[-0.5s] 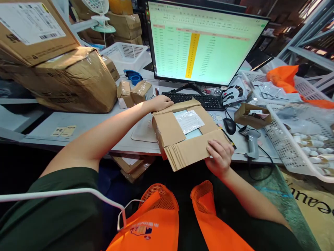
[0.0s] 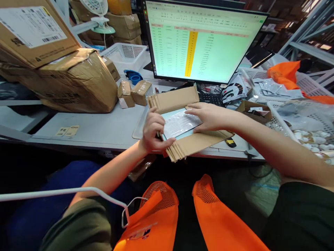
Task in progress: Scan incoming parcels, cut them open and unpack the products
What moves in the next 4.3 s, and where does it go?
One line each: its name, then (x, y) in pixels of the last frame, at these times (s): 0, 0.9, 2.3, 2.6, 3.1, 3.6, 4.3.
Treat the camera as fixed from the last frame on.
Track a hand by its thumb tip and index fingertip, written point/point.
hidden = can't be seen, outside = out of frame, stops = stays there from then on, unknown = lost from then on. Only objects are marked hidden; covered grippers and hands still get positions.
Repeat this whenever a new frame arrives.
brown cardboard parcel box: (185, 125) (163, 137) (134, 135) (163, 101) (169, 129) (166, 128) (166, 130)
flat clear packet with white insert: (180, 124) (158, 129) hidden (189, 157) stops
bubble-wrapped product: hidden hidden (163, 125) (163, 125) (159, 123) (155, 120) (127, 118)
left hand: (175, 140)/(163, 136) (121, 143)/(108, 153) (83, 153)/(71, 131) (139, 145)/(122, 130) (174, 115)/(175, 113) (124, 113)/(138, 114) (155, 125)/(156, 118)
right hand: (193, 131)/(185, 115) (176, 130)/(175, 133) (178, 117)/(180, 123) (183, 50)/(196, 80) (168, 103)/(176, 114) (167, 101)/(184, 115) (168, 103)/(183, 115)

